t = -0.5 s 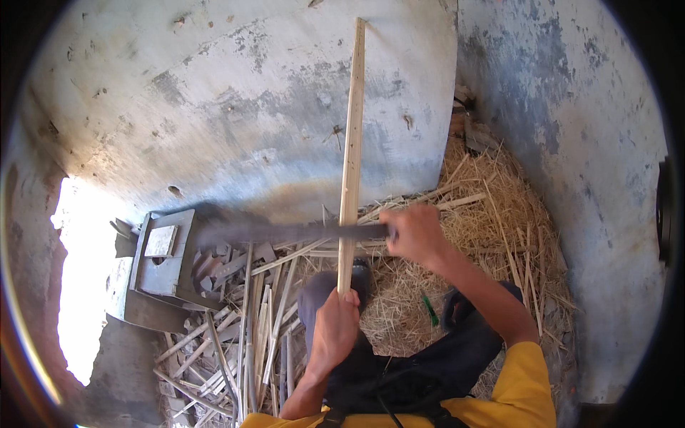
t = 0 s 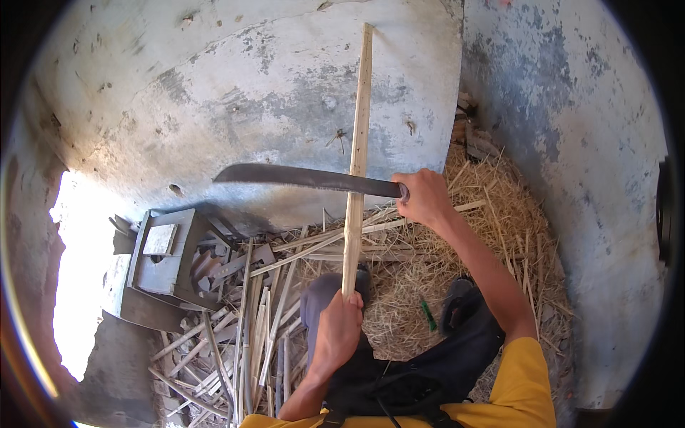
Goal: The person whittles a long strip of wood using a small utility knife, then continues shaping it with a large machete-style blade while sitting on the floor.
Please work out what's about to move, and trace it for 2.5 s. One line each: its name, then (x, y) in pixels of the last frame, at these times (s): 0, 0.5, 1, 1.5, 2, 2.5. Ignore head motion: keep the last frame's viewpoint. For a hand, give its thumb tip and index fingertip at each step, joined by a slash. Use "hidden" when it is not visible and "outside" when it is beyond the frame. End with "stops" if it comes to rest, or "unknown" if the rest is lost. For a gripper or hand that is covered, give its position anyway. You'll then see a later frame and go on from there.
long pale wooden strip: (359, 163) (349, 160) (345, 159) (344, 157) (377, 184) (402, 174)
large machete: (326, 181) (322, 158) (327, 154) (334, 102) (382, 140) (376, 147)
left hand: (352, 297)/(356, 307) (341, 297)/(347, 306) (333, 295)/(341, 306) (329, 290)/(338, 302) (322, 322)/(328, 336) (353, 289)/(353, 294)
right hand: (398, 202)/(391, 192) (399, 180)/(390, 173) (394, 168)/(385, 158) (391, 137)/(385, 134) (372, 215)/(370, 221) (388, 235)/(389, 239)

